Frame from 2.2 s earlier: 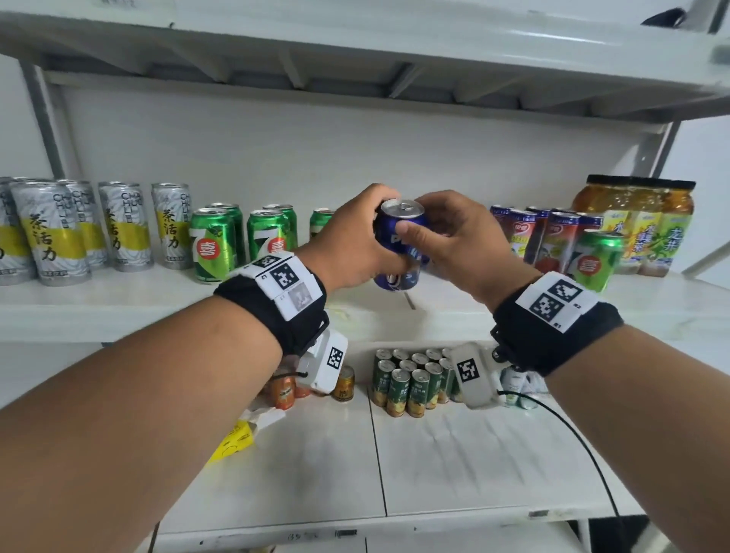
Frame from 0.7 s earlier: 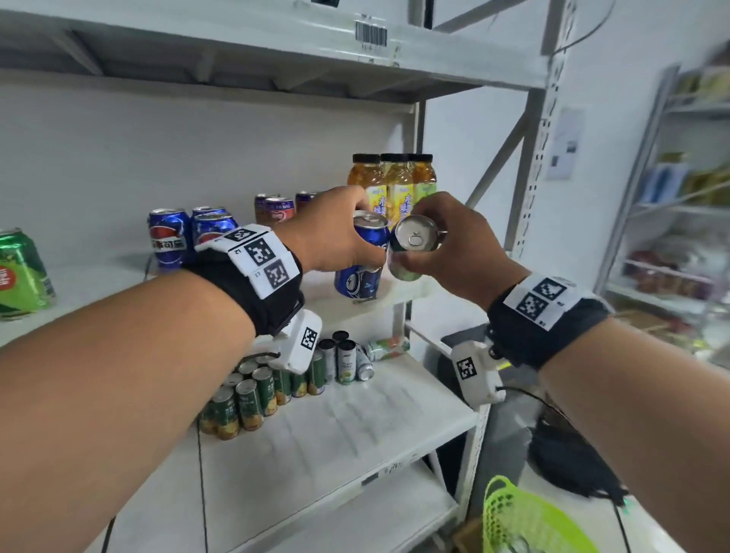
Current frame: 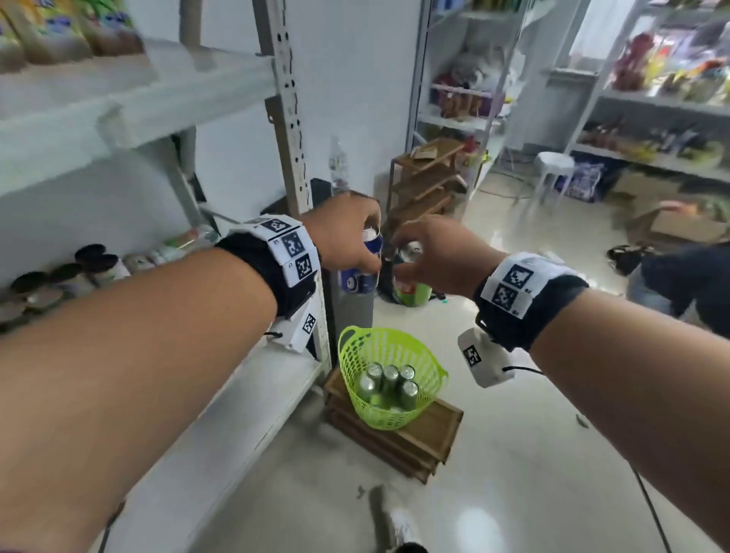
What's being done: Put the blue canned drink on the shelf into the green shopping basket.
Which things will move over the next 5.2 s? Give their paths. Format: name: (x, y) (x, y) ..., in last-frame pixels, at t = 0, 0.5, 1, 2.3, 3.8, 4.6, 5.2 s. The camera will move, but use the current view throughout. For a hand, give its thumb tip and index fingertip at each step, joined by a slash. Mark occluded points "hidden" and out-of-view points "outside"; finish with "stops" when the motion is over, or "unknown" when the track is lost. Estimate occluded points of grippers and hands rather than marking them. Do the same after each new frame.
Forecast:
blue Pepsi can: (362, 262) (382, 325) (380, 392) hidden hidden hidden hidden
green 7-Up can: (411, 275) (404, 333) (394, 396) hidden hidden hidden hidden
left hand: (377, 268)/(371, 233) (386, 339)/(381, 321) (383, 403)/(378, 387) unknown
right hand: (394, 270)/(396, 253) (400, 336)/(400, 324) (393, 399)/(393, 390) unknown

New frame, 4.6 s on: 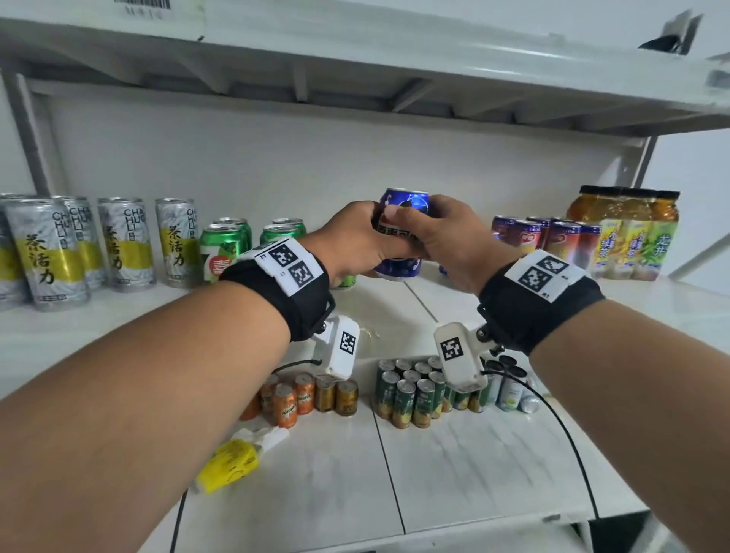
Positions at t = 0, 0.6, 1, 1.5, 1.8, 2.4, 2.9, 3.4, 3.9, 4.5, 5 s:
blue Pepsi can: (403, 233) (429, 267) (432, 270) (432, 262) (435, 268) (433, 273) (431, 271) (450, 263) (446, 273) (446, 275) (444, 269)
left hand: (422, 250)/(414, 235) (438, 283)/(417, 264) (424, 263)/(408, 282) (421, 272)/(408, 274) (423, 301)/(409, 261) (436, 287)/(395, 256) (416, 247)/(403, 276) (448, 297)/(415, 269) (425, 293)/(407, 276) (431, 287)/(412, 275) (435, 293)/(409, 267)
right hand: (387, 212)/(398, 215) (425, 260)/(418, 256) (432, 244)/(414, 272) (426, 278)/(415, 263) (426, 280)/(419, 256) (437, 249)/(415, 261) (420, 275)/(411, 273) (434, 258)/(422, 262) (432, 257)/(430, 261) (435, 261)/(429, 263) (436, 261)/(434, 260)

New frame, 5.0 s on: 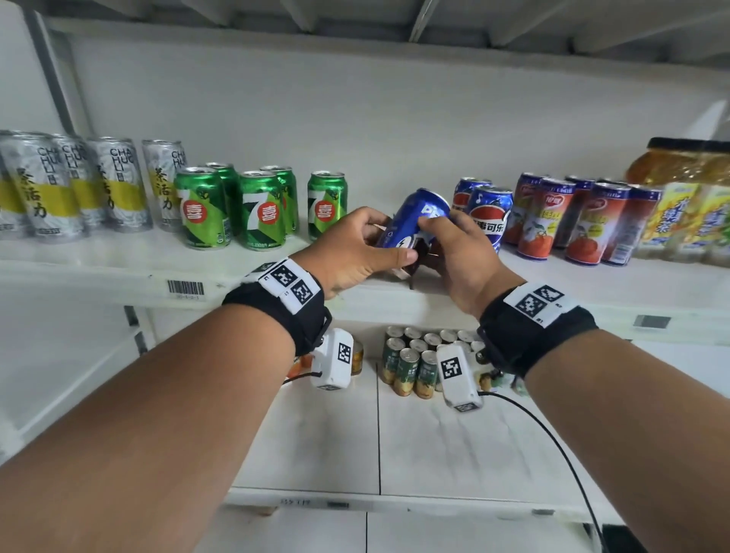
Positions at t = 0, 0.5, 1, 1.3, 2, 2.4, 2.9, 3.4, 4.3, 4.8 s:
blue Pepsi can: (412, 229) (409, 233) (411, 222) (435, 202) (427, 209) (435, 193) stops
blue Pepsi can: (489, 217) (489, 217) (489, 217) (489, 217) (495, 226) (491, 225) (432, 240) (438, 239) (427, 231) (427, 230)
left hand: (413, 258)/(394, 227) (417, 265)/(403, 223) (425, 233)/(419, 196) (448, 202)/(455, 168) (445, 192)/(436, 172) (463, 226)/(457, 200) (442, 252)/(430, 230) (437, 256)/(421, 238) (422, 268)/(411, 221) (426, 264)/(415, 217)
right hand: (419, 221)/(420, 220) (391, 206)/(412, 211) (394, 192)/(417, 191) (451, 172)/(460, 163) (465, 209)/(468, 201) (459, 197)/(464, 193) (419, 202)/(435, 197) (440, 211)/(432, 231) (418, 250)/(428, 218) (425, 233)/(427, 215)

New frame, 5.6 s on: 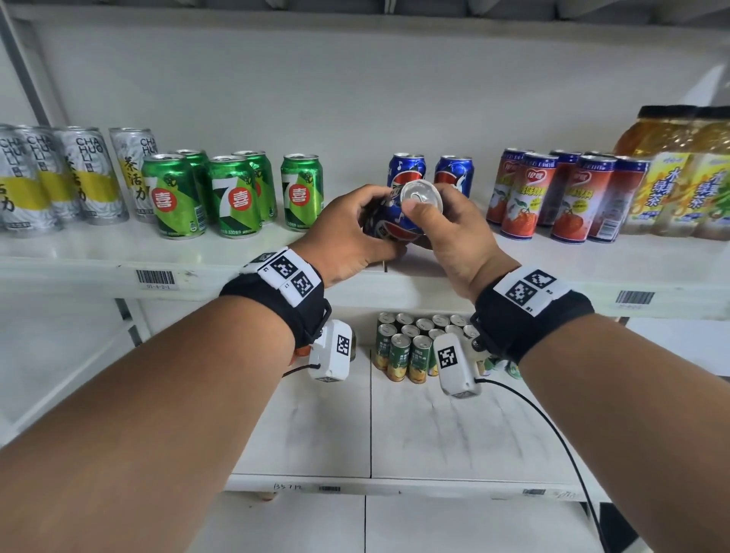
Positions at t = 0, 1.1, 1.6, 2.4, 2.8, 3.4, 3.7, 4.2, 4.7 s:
blue Pepsi can: (406, 212) (616, 207) (581, 216) stops
blue Pepsi can: (454, 177) (454, 177) (453, 192) (427, 220) (420, 222) (423, 217) (412, 215) (415, 211) (417, 208)
left hand: (404, 252)/(398, 200) (515, 175)/(507, 167) (422, 153)/(411, 139) (422, 230)/(408, 224) (423, 245)/(423, 226) (423, 233)/(417, 225) (412, 194)/(407, 228) (415, 197)/(402, 228) (411, 247)/(406, 202)
right hand: (406, 203)/(407, 194) (556, 191)/(563, 187) (440, 166)/(436, 148) (402, 190)/(409, 178) (401, 203)/(414, 196) (424, 197)/(420, 212) (427, 190)/(417, 226) (415, 231)/(414, 212) (414, 235)/(426, 199)

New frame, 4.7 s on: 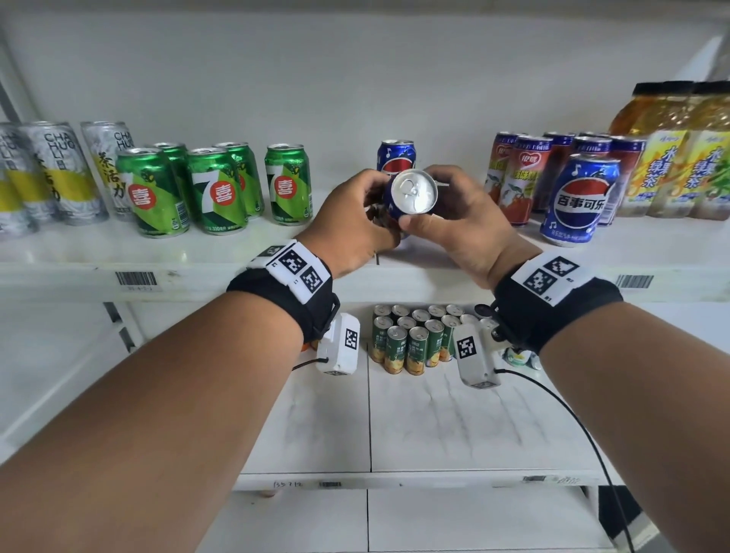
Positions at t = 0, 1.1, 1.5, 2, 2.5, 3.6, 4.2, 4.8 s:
blue Pepsi can: (579, 201) (579, 201) (579, 201) (579, 201) (621, 208) outside outside outside
blue Pepsi can: (408, 197) (411, 205) (399, 200) (399, 208) (451, 197) outside outside outside
left hand: (404, 238)/(396, 191) (414, 219)/(405, 193) (400, 189)/(388, 216) (415, 207)/(391, 192) (484, 176)/(468, 154) outside outside outside
right hand: (406, 225)/(417, 187) (427, 188)/(422, 184) (393, 239)/(406, 199) (398, 240)/(413, 192) (525, 156)/(520, 148) outside outside outside

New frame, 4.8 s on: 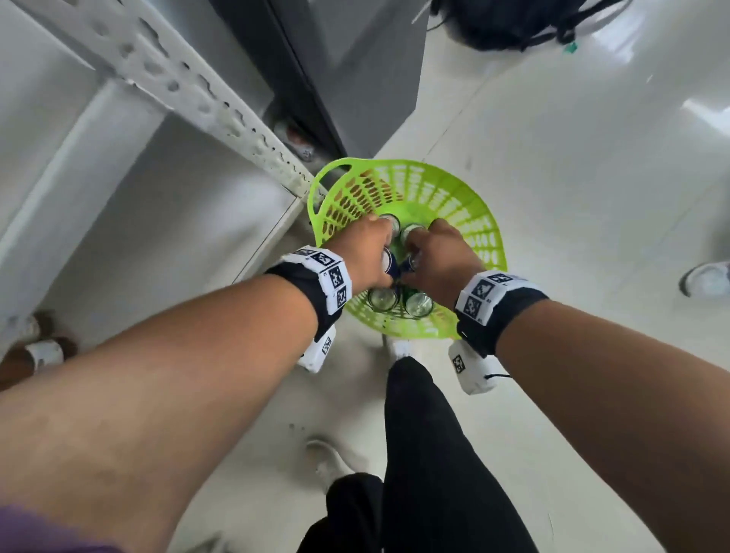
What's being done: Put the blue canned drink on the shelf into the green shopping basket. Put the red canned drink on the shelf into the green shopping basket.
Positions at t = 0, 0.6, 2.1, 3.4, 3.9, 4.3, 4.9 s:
blue Pepsi can: (408, 263) (361, 277) hidden hidden hidden hidden hidden
left hand: (390, 282)/(384, 245) (335, 286)/(326, 260) unknown
right hand: (400, 281)/(409, 248) (363, 282)/(368, 252) unknown

